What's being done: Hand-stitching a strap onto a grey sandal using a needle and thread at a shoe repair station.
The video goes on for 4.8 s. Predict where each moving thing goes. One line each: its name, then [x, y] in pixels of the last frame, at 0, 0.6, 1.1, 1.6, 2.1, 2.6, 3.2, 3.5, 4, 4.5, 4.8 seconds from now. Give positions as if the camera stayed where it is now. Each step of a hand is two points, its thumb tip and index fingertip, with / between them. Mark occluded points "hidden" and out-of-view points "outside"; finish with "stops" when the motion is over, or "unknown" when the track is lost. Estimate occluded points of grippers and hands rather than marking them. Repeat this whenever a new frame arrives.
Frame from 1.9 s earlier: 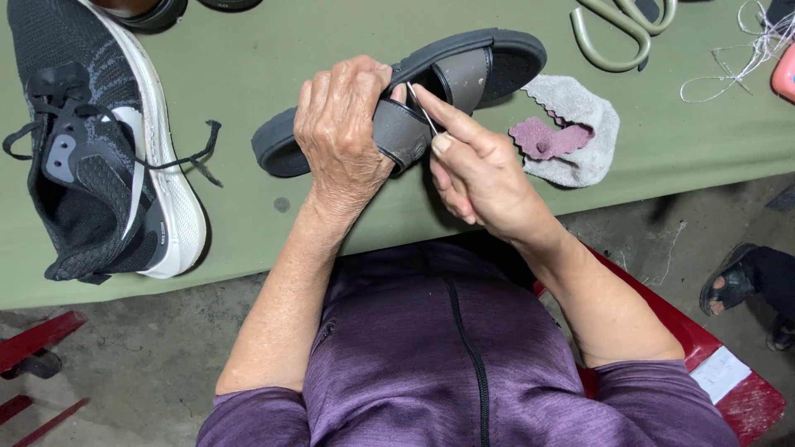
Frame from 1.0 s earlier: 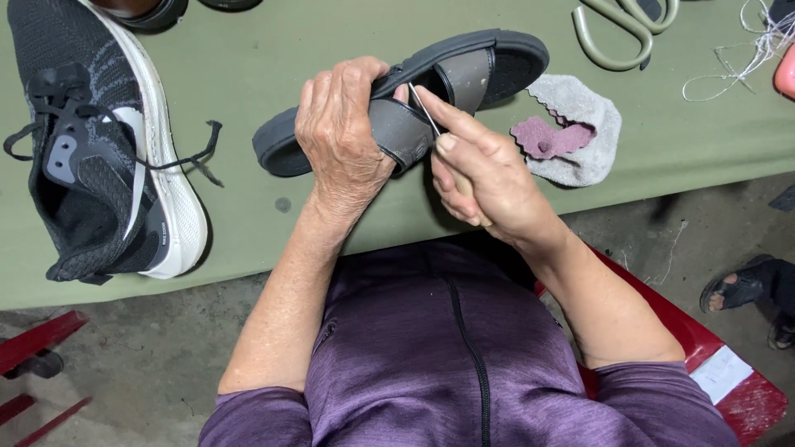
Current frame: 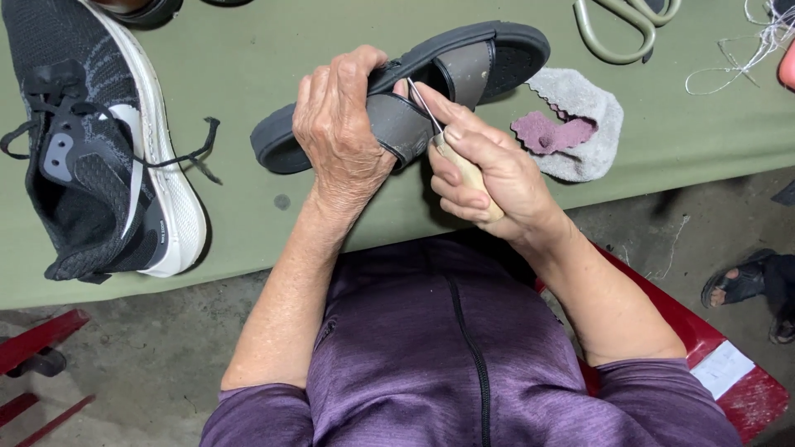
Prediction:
grey sandal with black sole: [404, 96] [405, 98] [403, 98] [404, 100] [404, 97] [404, 98] [401, 72] [402, 69] [404, 98] [401, 103] [398, 104]
awl with wooden handle: [445, 147] [415, 86] [444, 147] [441, 137] [439, 133] [448, 146] [428, 103] [439, 120] [557, 19] [560, 70] [563, 109]
black thread: hidden hidden hidden hidden hidden hidden [368, 21] [450, 109] [485, 168] [384, 56] [382, 59]
left hand: [386, 75]/[379, 63] [395, 77]/[384, 61] [392, 76]/[377, 49] [396, 77]/[377, 32] [396, 76]/[380, 33] [392, 72]/[375, 29] [379, 63]/[351, 3] [380, 70]/[353, 21] [343, 139]/[352, 35] [379, 76]/[383, 39] [364, 80]/[379, 37]
right hand: [444, 132]/[413, 85] [436, 141]/[426, 90] [444, 138]/[418, 89] [442, 145]/[422, 92] [441, 145]/[422, 93] [448, 140]/[422, 90] [453, 162]/[439, 111] [472, 168]/[452, 137] [564, 30]/outside [435, 89]/[447, 92] [424, 78]/[450, 87]

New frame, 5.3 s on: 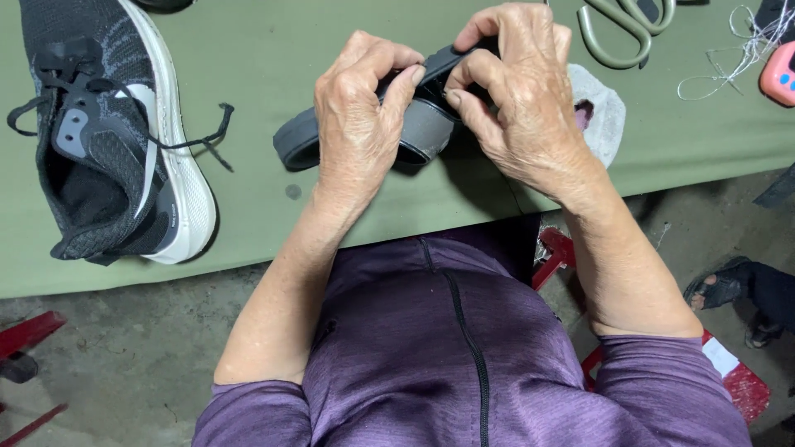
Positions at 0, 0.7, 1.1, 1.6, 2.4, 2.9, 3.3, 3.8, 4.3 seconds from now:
grey sandal with black sole: [416, 102] [413, 100] [417, 99] [422, 100] [423, 98] [407, 103] [420, 95] [420, 91] [428, 86]
black thread: [422, 65] [412, 53] [433, 30] [416, 25] [420, 49] [422, 40] [423, 33] [414, 31] [408, 6]
left hand: [416, 66]/[419, 68] [377, 77]/[374, 11] [404, 67]/[416, 62] [406, 57]/[405, 66] [421, 56]/[418, 74] [390, 60]/[370, 77] [419, 35]/[419, 59] [426, 32]/[424, 46] [410, 19]/[408, 36]
right hand: [444, 85]/[459, 88] [424, 31]/[428, 25] unknown

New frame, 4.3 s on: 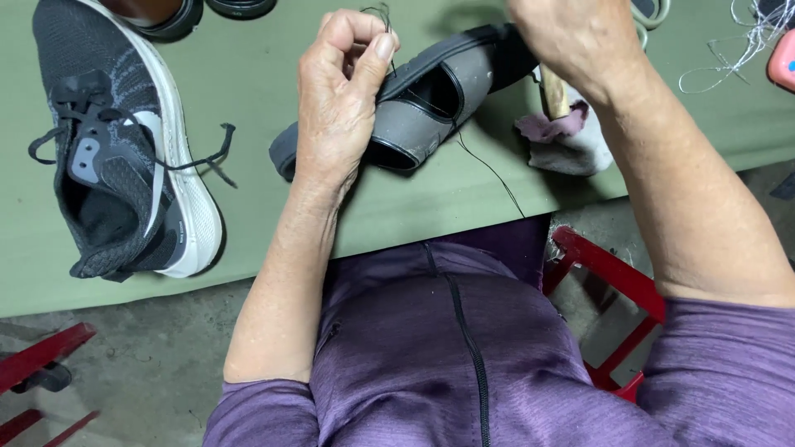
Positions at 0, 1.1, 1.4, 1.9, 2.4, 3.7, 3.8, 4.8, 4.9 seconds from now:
grey sandal with black sole: [412, 99] [417, 118] [415, 116] [416, 115] [404, 107] [418, 116] stops
black thread: [386, 25] [402, 17] [421, 28] [409, 26] [400, 41] [435, 20] [439, 17] [417, 46] [409, 39]
left hand: [389, 37]/[390, 52] [416, 56]/[409, 60] [399, 54]/[405, 67] [400, 46]/[404, 61] [396, 46]/[405, 58] [418, 47]/[422, 60] [416, 42]/[420, 59] [420, 51]/[417, 70] [412, 49]/[411, 68]
right hand: [432, 16]/[451, 25] [404, 16]/[433, 39] outside [500, 313]/[514, 321] [393, 62]/outside outside outside unknown

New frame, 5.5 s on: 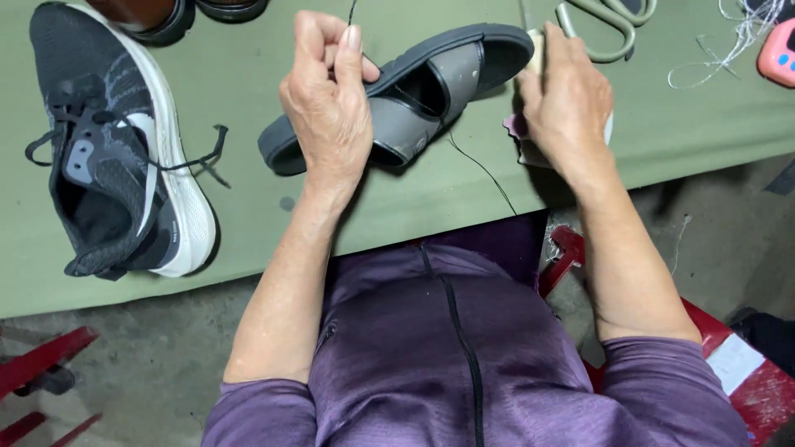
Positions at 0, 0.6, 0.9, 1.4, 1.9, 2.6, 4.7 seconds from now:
grey sandal with black sole: [401, 98] [394, 85] [392, 87] [392, 88] [392, 82] [394, 78] [399, 92]
awl with wooden handle: [533, 47] [452, 126] [451, 128] [447, 125] [440, 119] [428, 91] [448, 122]
black thread: [353, 15] [354, 7] [353, 11] [357, 9] [372, 4] [376, 4] hidden
left hand: [348, 30]/[349, 51] [348, 21]/[349, 25] [348, 25]/[352, 31] [350, 27]/[358, 34] [362, 22]/[363, 19] [366, 20]/[361, 0] [414, 9]/[429, 5]
right hand: [527, 65]/[551, 24] [461, 143]/[457, 108] [459, 142]/[457, 107] [453, 138]/[452, 103] [444, 127]/[445, 95] [442, 114]/[438, 82] [445, 85]/[462, 42]

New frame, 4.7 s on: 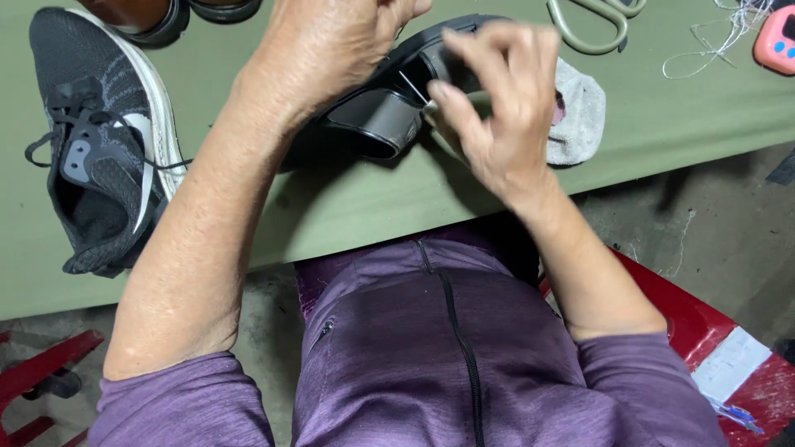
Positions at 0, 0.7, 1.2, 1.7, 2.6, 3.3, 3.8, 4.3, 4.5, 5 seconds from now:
black thread: hidden [412, 39] [408, 43] [439, 45] [383, 49] [404, 55] [434, 76] [413, 42] [397, 38] [368, 76]
left hand: [403, 11]/[418, 7] [359, 51]/[361, 62] [386, 49]/[377, 55] [410, 59]/[397, 60] [369, 70]/[360, 77] [389, 67]/[376, 75] [416, 73]/[406, 70] [408, 53]/[394, 56] [396, 54]/[386, 61] [352, 76]/[376, 69]
right hand: [433, 83]/[448, 41] [403, 22]/[413, 34] [444, 57]/[460, 43] [435, 139]/[449, 124] [435, 142]/[447, 130] [434, 138]/[446, 128] [433, 136]/[445, 128] [433, 138]/[444, 130] stops

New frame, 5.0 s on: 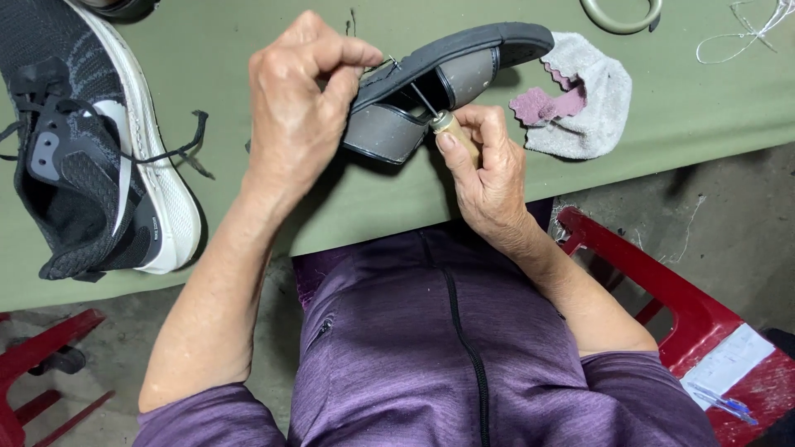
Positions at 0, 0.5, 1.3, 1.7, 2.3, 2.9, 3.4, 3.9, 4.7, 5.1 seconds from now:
grey sandal with black sole: [404, 92] [403, 90] [404, 90] [404, 86] [406, 84] [406, 78] stops
awl with wooden handle: [448, 128] [447, 125] [448, 127] [442, 125] [438, 127] [440, 129] [419, 75] [440, 121] [432, 126] hidden
black thread: [370, 62] [376, 54] [378, 64] [378, 62] [378, 58] [372, 50] [370, 42] [373, 45] stops
left hand: [351, 62]/[379, 55] [369, 76]/[383, 62] [403, 72]/[388, 73] [402, 72]/[386, 66] [402, 68]/[386, 58] [397, 59]/[384, 54] [391, 58]/[382, 49] stops
right hand: [446, 134]/[454, 128] [446, 132]/[453, 126] [443, 132]/[453, 124] [443, 132]/[437, 136] [446, 130]/[432, 142] [443, 137]/[434, 139] [432, 122]/[433, 78] [443, 131]/[425, 81] [434, 123]/[420, 70] [444, 120]/[423, 72]

